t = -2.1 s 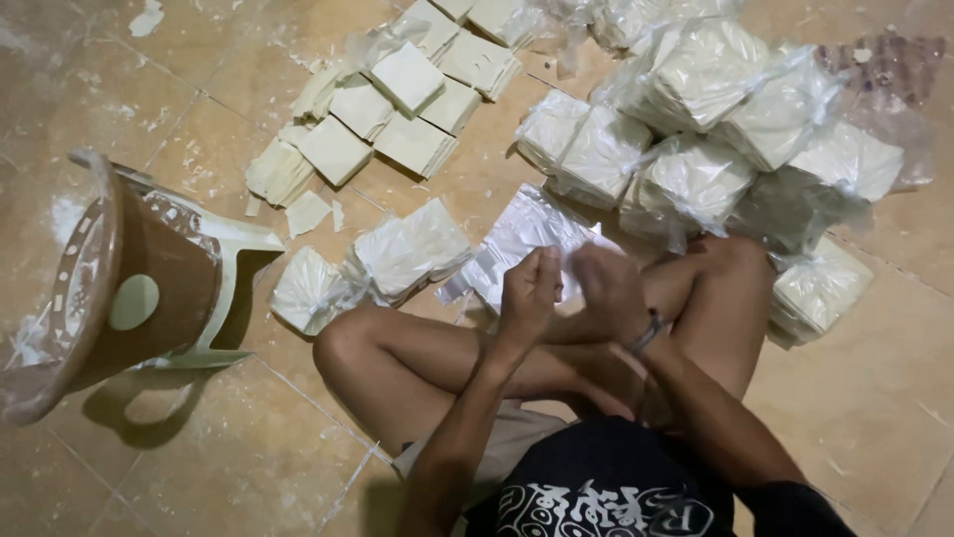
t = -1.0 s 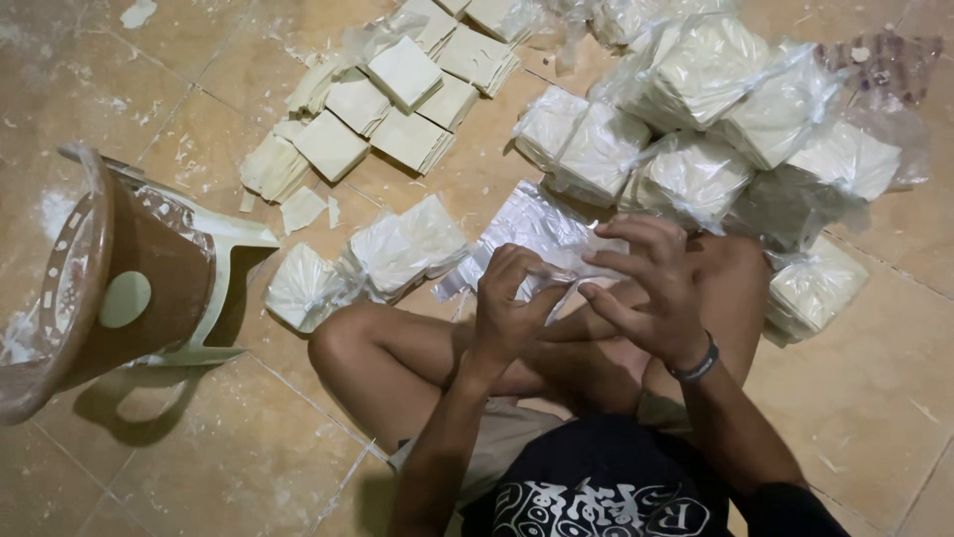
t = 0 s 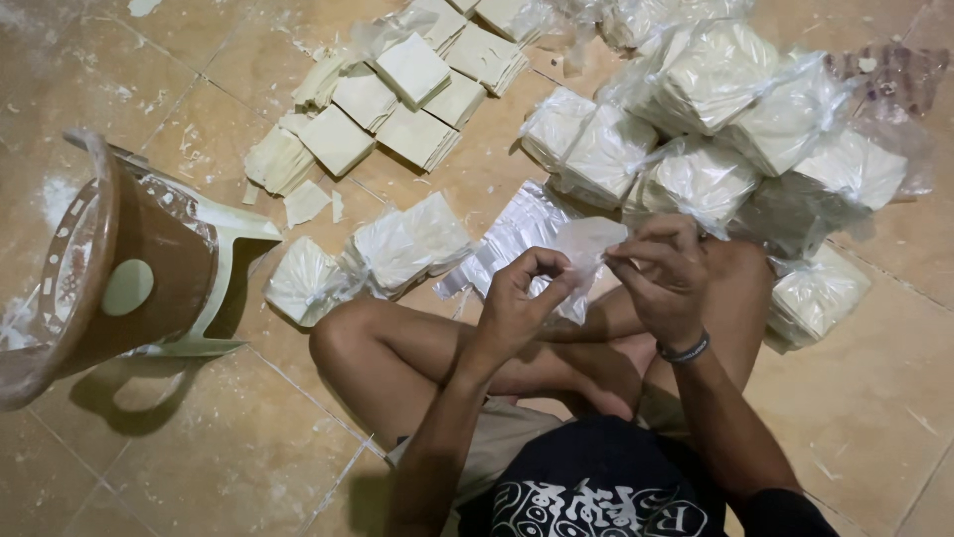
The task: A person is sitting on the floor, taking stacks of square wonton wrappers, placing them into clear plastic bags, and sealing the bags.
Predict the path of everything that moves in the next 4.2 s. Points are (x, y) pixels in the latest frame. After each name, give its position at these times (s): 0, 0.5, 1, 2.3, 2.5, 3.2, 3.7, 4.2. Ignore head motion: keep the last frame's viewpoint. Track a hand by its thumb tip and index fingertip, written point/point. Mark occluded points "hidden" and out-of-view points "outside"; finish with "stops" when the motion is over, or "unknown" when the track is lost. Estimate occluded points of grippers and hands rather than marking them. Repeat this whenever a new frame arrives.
clear plastic bag: (584, 265) (579, 270) (587, 266) (541, 236) (548, 276) (539, 266) (532, 214) (538, 245)
left hand: (575, 279)/(572, 266) (589, 283)/(586, 266) (567, 277)/(574, 252) (552, 263)/(513, 209) (531, 259)/(532, 246) (531, 246)/(532, 245) (489, 252)/(471, 222) (513, 273)/(485, 225)
right hand: (605, 251)/(614, 245) (591, 270)/(601, 265) (630, 230)/(635, 229) (578, 236)/(576, 231) (573, 239)/(572, 237) (570, 263)/(567, 265) (553, 223)/(536, 195) (512, 266)/(510, 274)

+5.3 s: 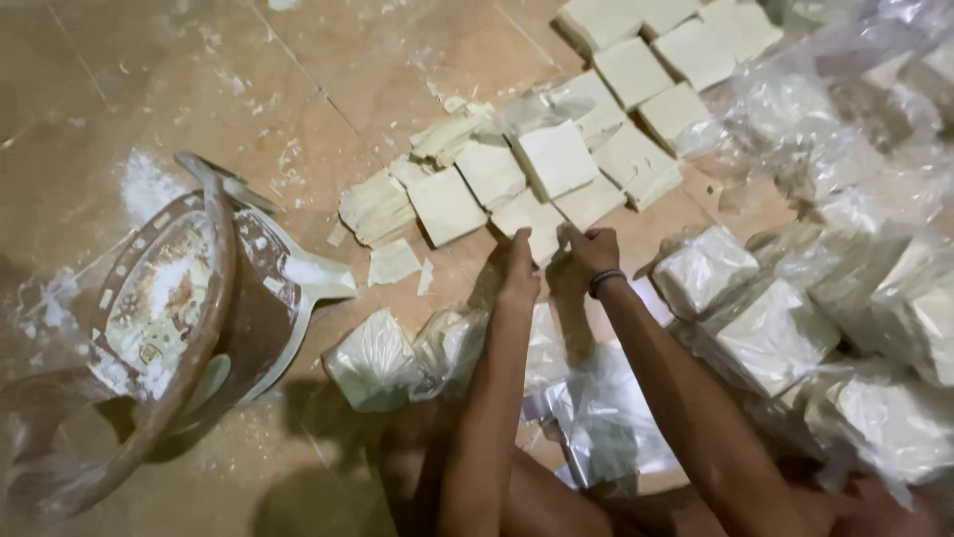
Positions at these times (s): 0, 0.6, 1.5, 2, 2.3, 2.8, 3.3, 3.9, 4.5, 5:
clear plastic bag: (604, 415) (604, 415) (604, 415) (604, 415) (604, 415) (604, 415) (627, 368) (615, 356) (607, 378) (613, 415)
stack of square wonton wrappers: (532, 224) (534, 218) (547, 219) (562, 257) (630, 347) (763, 505) outside (697, 453) (702, 434) (699, 472)
left hand: (534, 230)/(523, 249) (542, 219)/(532, 238) (515, 180)/(524, 222) (569, 241)/(530, 239) (650, 351)/(627, 296) outside/(738, 472) (633, 451)/(628, 433) (655, 504)/(646, 494) outside (731, 471)/(715, 469)
right hand: (564, 232)/(577, 246) (557, 235)/(571, 252) (556, 206)/(563, 238) (568, 267)/(569, 281) (726, 332)/(610, 325) (749, 481)/(722, 447) outside/(669, 531) (703, 449)/(675, 440) (699, 450)/(704, 419) (680, 505)/(685, 469)

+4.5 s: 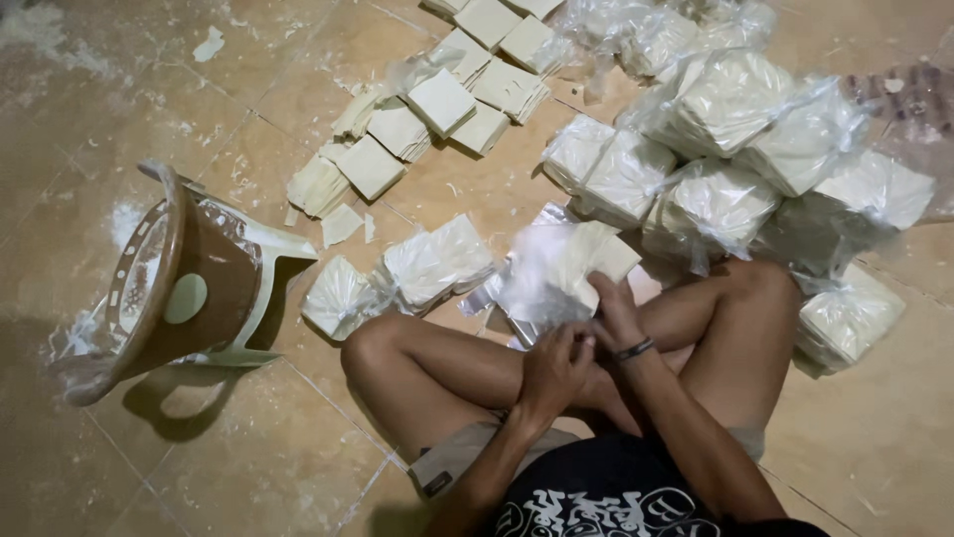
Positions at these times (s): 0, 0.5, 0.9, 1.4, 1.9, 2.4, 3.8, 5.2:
clear plastic bag: (546, 276) (560, 305) (569, 306) (577, 317) (614, 270) (627, 280) (588, 271) (580, 266)
stack of square wonton wrappers: (590, 264) (588, 287) (615, 297) (590, 305) (614, 266) (620, 261) (585, 251) (567, 251)
left hand: (592, 340)/(587, 334) (585, 260)/(581, 267) (621, 265)/(606, 236) (583, 269)/(584, 269) (596, 316)/(566, 303) (635, 363)/(606, 333) (582, 356)/(575, 350) (576, 302)/(572, 302)
right hand: (588, 274)/(595, 258) (584, 319)/(581, 291) (609, 298)/(614, 281) (581, 324)/(585, 303) (612, 271)/(613, 271) (643, 286)/(656, 277) (589, 250)/(584, 245) (626, 273)/(630, 271)

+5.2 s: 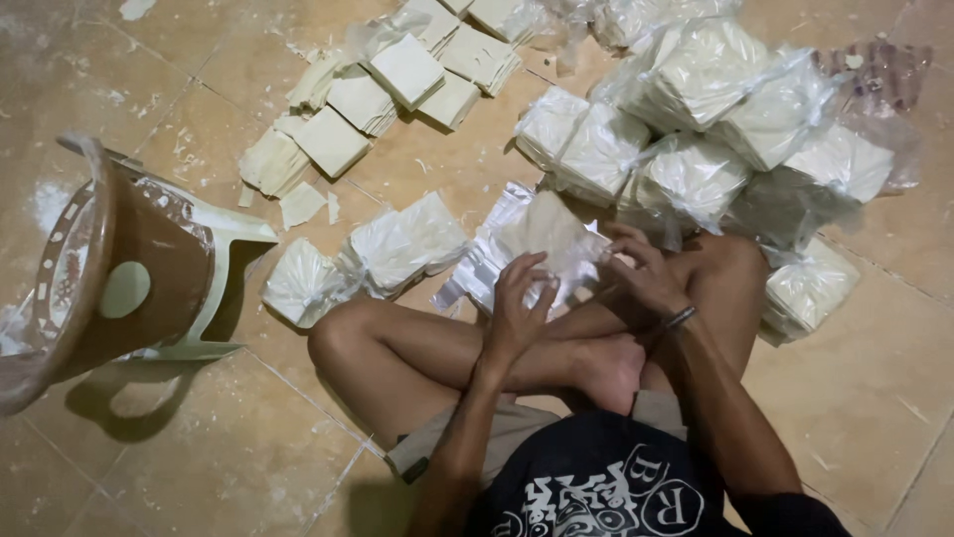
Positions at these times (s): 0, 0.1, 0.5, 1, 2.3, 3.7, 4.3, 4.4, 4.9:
left hand: (557, 282)/(552, 282) (560, 270)/(558, 271) (526, 238)/(534, 236) (534, 232)/(537, 219) (543, 230)/(552, 221) (552, 226)/(559, 230) (555, 237)/(557, 236) (554, 241)/(556, 240) (553, 249)/(549, 246)
right hand: (604, 251)/(608, 249) (596, 243)/(599, 242) (569, 252)/(562, 236) (572, 252)/(567, 253) (565, 227)/(559, 224) (556, 252)/(558, 245) (559, 244)/(559, 228) (559, 241)/(555, 234) (560, 236)/(560, 241)

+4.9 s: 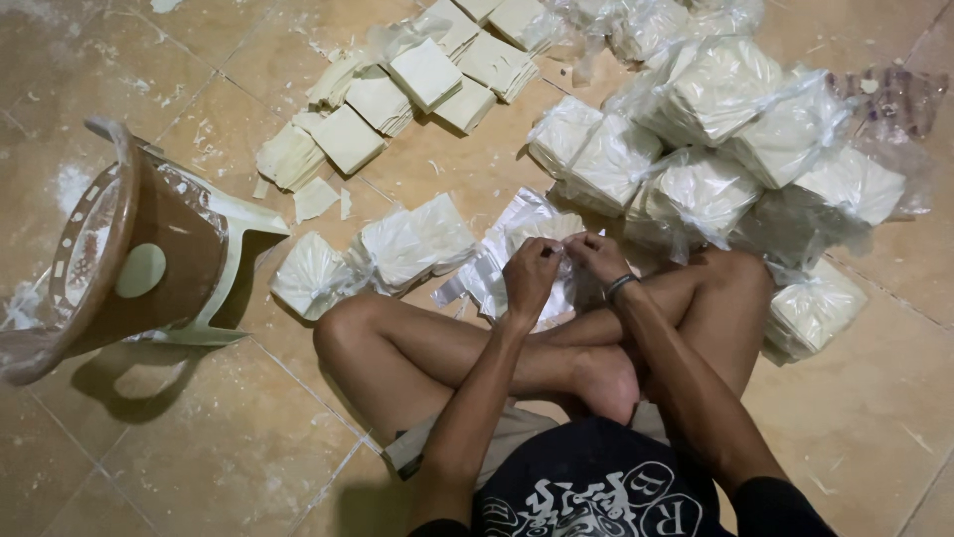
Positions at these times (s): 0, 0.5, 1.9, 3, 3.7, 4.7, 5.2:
right hand: (567, 240)/(567, 245) (574, 234)/(572, 238) (579, 232)/(579, 237) (545, 231)/(547, 238) (565, 243)/(565, 240) (566, 242)/(568, 241) (564, 264)/(565, 263)

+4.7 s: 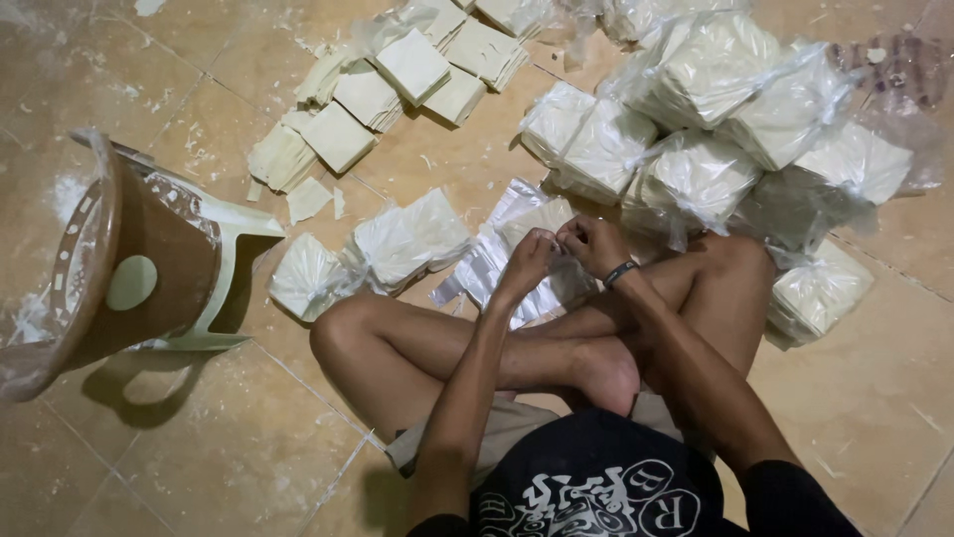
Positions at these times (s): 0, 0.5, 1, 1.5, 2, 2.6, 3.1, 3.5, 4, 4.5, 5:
clear plastic bag: (543, 234) (543, 236) (544, 234) (536, 238) (536, 234) (542, 233) (537, 229) (541, 227) (545, 226) (594, 250) (870, 304)
stack of square wonton wrappers: (538, 230) (540, 231) (542, 231) (536, 235) (536, 231) (541, 230) (537, 229) (541, 225) (545, 224) (594, 249) (872, 302)
left hand: (547, 235)/(557, 243) (544, 238)/(553, 242) (564, 257)/(561, 256) (558, 274)/(555, 257) (551, 261)/(546, 257) (550, 257)/(541, 258) (542, 247)/(506, 242) (530, 231)/(516, 241) (551, 243)/(523, 216) (596, 253)/(579, 221) (878, 287)/(893, 248)
right hand: (560, 234)/(562, 233) (559, 256)/(561, 255) (563, 250)/(558, 257) (557, 249)/(556, 253) (556, 260)/(554, 254) (564, 253)/(564, 252) (564, 220)/(578, 221) (549, 225)/(569, 235) (553, 239)/(567, 207) (604, 252)/(603, 232) (861, 307)/(864, 299)

